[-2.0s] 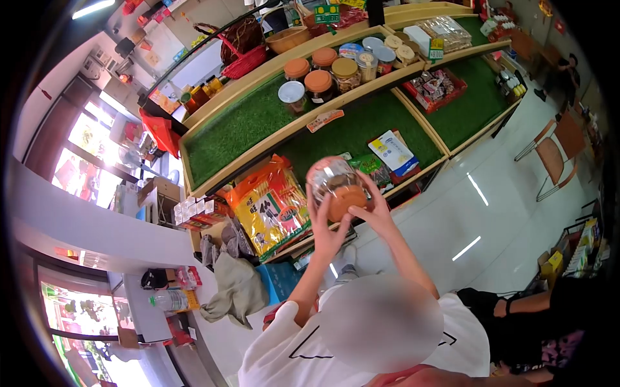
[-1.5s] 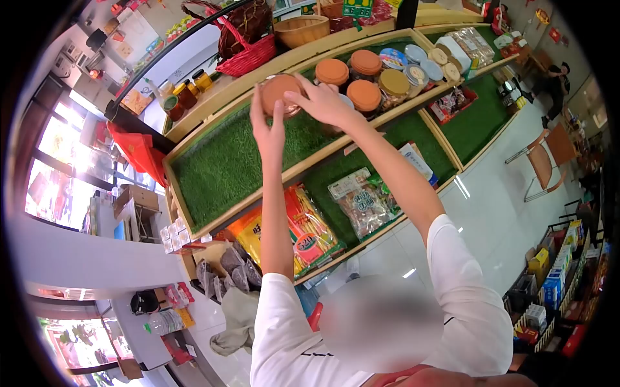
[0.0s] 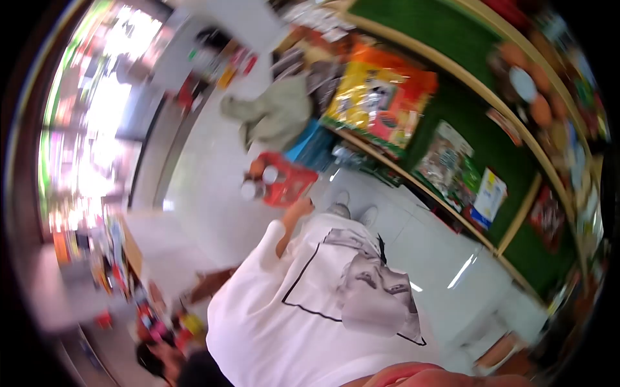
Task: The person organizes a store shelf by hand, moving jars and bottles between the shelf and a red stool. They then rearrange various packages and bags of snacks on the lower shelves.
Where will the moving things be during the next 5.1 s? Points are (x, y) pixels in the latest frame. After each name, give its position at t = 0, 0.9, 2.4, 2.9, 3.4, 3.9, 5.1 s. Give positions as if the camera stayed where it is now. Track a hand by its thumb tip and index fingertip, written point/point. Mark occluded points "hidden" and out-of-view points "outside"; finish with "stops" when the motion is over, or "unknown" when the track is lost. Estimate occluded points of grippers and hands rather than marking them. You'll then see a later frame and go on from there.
clear jar with patterned silver lid: (250, 190) (232, 184) (481, 59) (491, 69) stops
clear jar with patterned silver lid: hidden hidden hidden hidden (259, 189) (259, 189) (423, 86)
left hand: (314, 205)/(312, 203) (238, 192)/(241, 193) (489, 60)/(483, 45) (480, 62)/(474, 47) (284, 199)/(283, 198) (248, 191)/(250, 193) (424, 87)/(415, 66)
right hand: (380, 273)/(381, 275) (245, 188)/(251, 182) (478, 70)/(496, 77) (467, 81)/(484, 85) (312, 185)/(314, 184) (253, 190)/(265, 185) (412, 111)/(438, 98)

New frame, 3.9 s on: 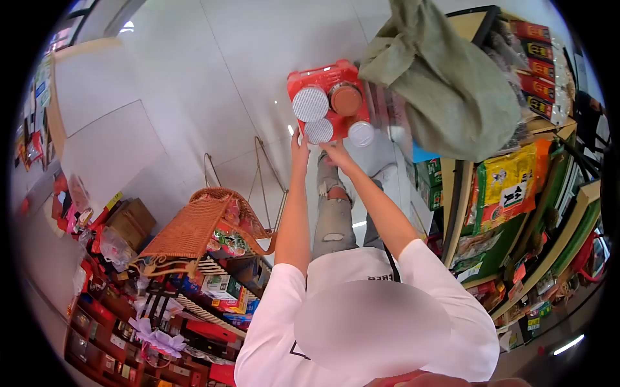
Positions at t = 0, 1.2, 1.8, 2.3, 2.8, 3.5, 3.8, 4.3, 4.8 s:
clear jar with patterned silver lid: (318, 130) (532, 290) (557, 273) stops
clear jar with patterned silver lid: (310, 104) (310, 104) (310, 104) (310, 104) (310, 104) (328, 103) (464, 176) (563, 288) (561, 279)
left hand: (307, 134)/(300, 129) (530, 308)/(542, 296) (555, 285)/(564, 272) (538, 269)/(543, 258) (375, 189)/(366, 182) (318, 123)/(315, 118) (481, 198)/(464, 178) (562, 301)/(570, 291) (560, 293)/(566, 279)
right hand: (321, 144)/(334, 135) (518, 311)/(525, 303) (546, 306)/(549, 291) (526, 271)/(528, 259) (433, 194)/(422, 182) (331, 137)/(340, 111) (465, 226)/(484, 199) (548, 308)/(552, 302) (553, 297)/(552, 293)

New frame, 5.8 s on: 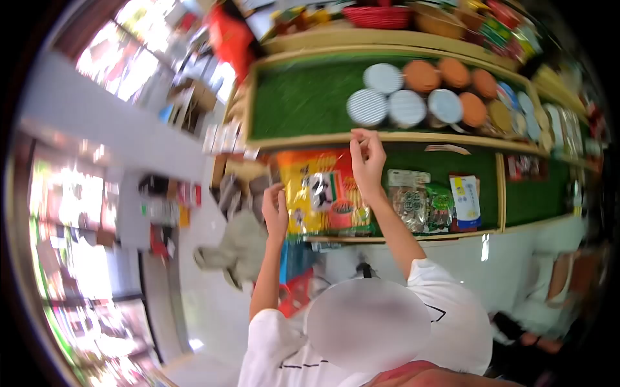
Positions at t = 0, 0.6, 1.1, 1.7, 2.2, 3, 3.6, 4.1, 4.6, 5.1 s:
clear jar with patterned silver lid: hidden (236, 310) (241, 307) (206, 263) (339, 121) (336, 92) (333, 106) stops
left hand: (284, 194)/(284, 188) (269, 320)/(273, 319) (245, 306)/(247, 305) (208, 273)/(199, 267) (336, 121)/(326, 105) (336, 87)/(323, 76) (337, 101)/(325, 93) (317, 133)/(303, 120) (331, 241)/(322, 228) (341, 253)/(334, 239)
right hand: (353, 144)/(353, 137) (259, 311)/(261, 309) (251, 309)/(255, 305) (220, 274)/(224, 260) (326, 153)/(355, 130) (333, 129)/(353, 107) (330, 143)/(340, 126) (331, 181)/(327, 172) (301, 374)/(261, 383) outside

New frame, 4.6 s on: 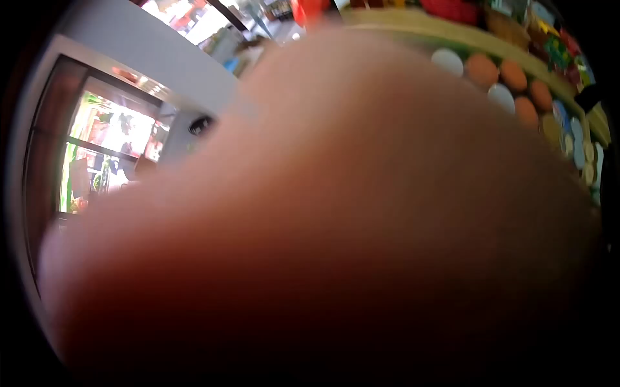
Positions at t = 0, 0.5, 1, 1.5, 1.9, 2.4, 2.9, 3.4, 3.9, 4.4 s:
silver-lidded jar with yellow contents: (293, 257) (293, 257) (293, 257) (293, 257) (293, 257) (293, 257) (293, 257) (299, 269) (342, 226) (362, 84)
left hand: (365, 211)/(360, 196) (372, 225)/(368, 210) (360, 228)/(356, 216) (347, 237)/(344, 230) (333, 271)/(331, 269) (315, 279)/(316, 280) (283, 268)/(287, 268) (287, 261)/(297, 256) (345, 247)/(336, 237) (352, 96)/(340, 83)
right hand: (299, 284)/(251, 282) (283, 311)/(238, 297) (250, 270)/(216, 244) (261, 286)/(236, 268) (353, 227)/(356, 218) (369, 251)/(373, 250) (292, 259)/(301, 252) (285, 257)/(294, 253) (348, 238)/(350, 225) (363, 106)/(377, 83)

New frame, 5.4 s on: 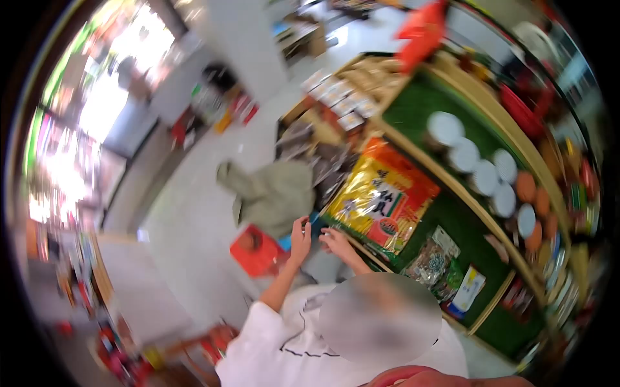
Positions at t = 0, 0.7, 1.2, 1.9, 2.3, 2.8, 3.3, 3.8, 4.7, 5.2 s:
orange-lidded jar with dark contents: (251, 240) (250, 242) (235, 247) (444, 186) (506, 170) (496, 143) (488, 137) stops
left hand: (309, 223)/(308, 216) (233, 241)/(235, 242) (223, 243)/(228, 242) (440, 213)/(428, 180) (517, 181)/(507, 150) (511, 150)/(499, 124) (502, 141)/(483, 124) (497, 133)/(486, 128) (493, 133)/(482, 125) (493, 133)/(483, 122)
right hand: (322, 236)/(322, 229) (243, 238)/(253, 232) (232, 250)/(237, 238) (434, 239)/(465, 221) (506, 202)/(526, 187) (500, 166)/(512, 161) (493, 155)/(507, 158) (496, 153)/(510, 148) (493, 151)/(510, 150) (490, 154)/(508, 151)

